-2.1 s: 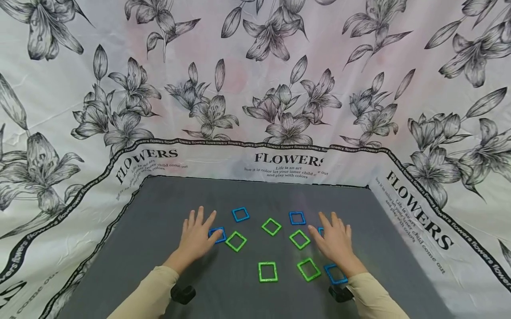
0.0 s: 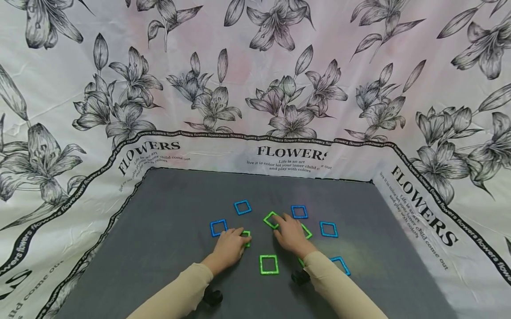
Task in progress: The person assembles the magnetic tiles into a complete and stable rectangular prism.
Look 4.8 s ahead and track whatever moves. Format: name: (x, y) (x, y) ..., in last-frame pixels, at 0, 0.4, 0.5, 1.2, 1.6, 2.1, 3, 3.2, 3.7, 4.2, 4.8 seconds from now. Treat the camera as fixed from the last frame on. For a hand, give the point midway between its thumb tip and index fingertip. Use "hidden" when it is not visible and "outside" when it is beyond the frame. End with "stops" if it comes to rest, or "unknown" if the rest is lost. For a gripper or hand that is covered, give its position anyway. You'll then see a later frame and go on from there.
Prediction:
green square magnetic tile: (242, 238) (242, 238) (242, 239) (242, 238) (242, 238) (250, 237) stops
green square magnetic tile: (273, 221) (273, 220) (273, 220) (273, 224) (274, 235) (272, 237) stops
left hand: (253, 241) (253, 242) (253, 241) (253, 241) (252, 241) (260, 240) stops
right hand: (278, 222) (274, 219) (273, 219) (274, 226) (275, 236) (274, 239) stops

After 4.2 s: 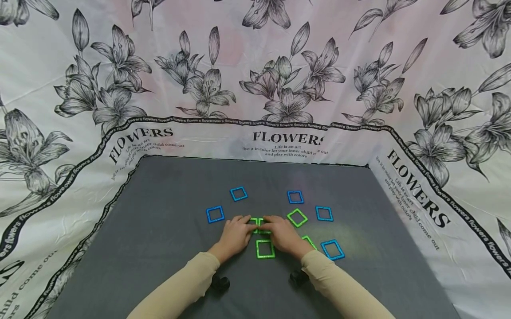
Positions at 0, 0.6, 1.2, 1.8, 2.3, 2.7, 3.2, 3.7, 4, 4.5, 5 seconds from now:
blue square magnetic tile: (215, 214) (215, 214) (215, 214) (215, 214) (218, 214) (221, 215) (226, 217) (231, 218) (232, 217) (234, 219) (237, 221)
left hand: (260, 227) (260, 227) (260, 228) (232, 210) (227, 213) (231, 215) (236, 216) (240, 217) (242, 216) (244, 218) (247, 220)

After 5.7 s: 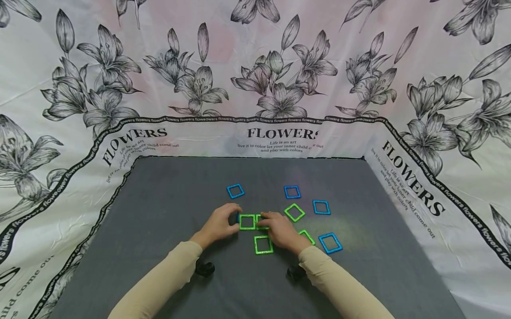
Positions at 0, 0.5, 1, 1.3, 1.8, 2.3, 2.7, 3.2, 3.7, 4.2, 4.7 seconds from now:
right hand: (267, 225) (267, 224) (267, 224) (267, 224) (267, 224) (267, 224) (265, 223) (265, 246) (265, 248) (263, 243) (262, 238)

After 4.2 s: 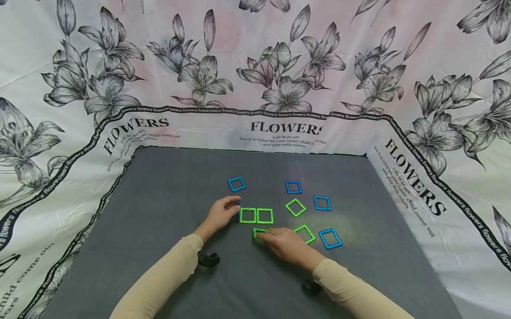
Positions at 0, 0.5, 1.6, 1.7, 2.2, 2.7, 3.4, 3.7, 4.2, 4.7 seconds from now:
green square magnetic tile: (262, 236) (261, 234) (248, 218) (248, 218) (248, 216) (247, 216) (248, 216) stops
left hand: (244, 202) (244, 202) (244, 202) (244, 202) (244, 201) (244, 201) (244, 202) (241, 201) (237, 220) (238, 219)
right hand: (264, 238) (264, 232) (250, 218) (250, 218) (251, 217) (251, 217) (251, 216) (257, 210) (266, 207) (261, 210)

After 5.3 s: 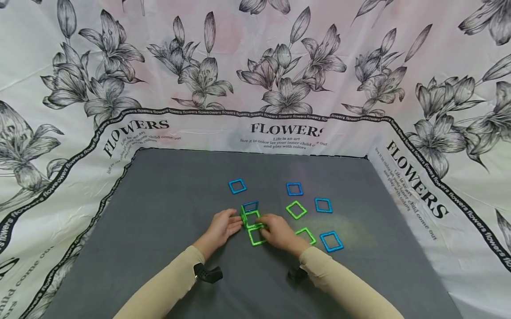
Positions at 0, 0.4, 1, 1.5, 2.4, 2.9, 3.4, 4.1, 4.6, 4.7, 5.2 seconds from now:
blue square magnetic tile: (323, 205) (323, 205) (323, 205) (323, 205) (322, 202) (322, 204) (322, 202) (326, 204) (302, 205) (295, 205) (273, 212)
left hand: (239, 209) (247, 205) (252, 207) stops
right hand: (262, 224) (264, 227) (264, 227) (264, 226) (320, 195) (321, 198) (322, 197) (329, 196) (303, 197) (296, 198) (277, 204)

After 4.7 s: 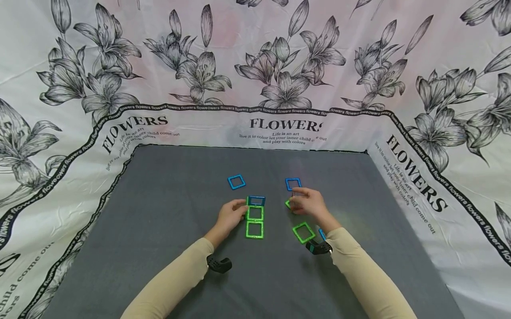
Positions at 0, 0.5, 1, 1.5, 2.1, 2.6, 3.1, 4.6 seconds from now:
blue square magnetic tile: (294, 200) (272, 207) (269, 208) (267, 207) stops
right hand: (295, 193) (276, 200) (275, 200) (271, 200) stops

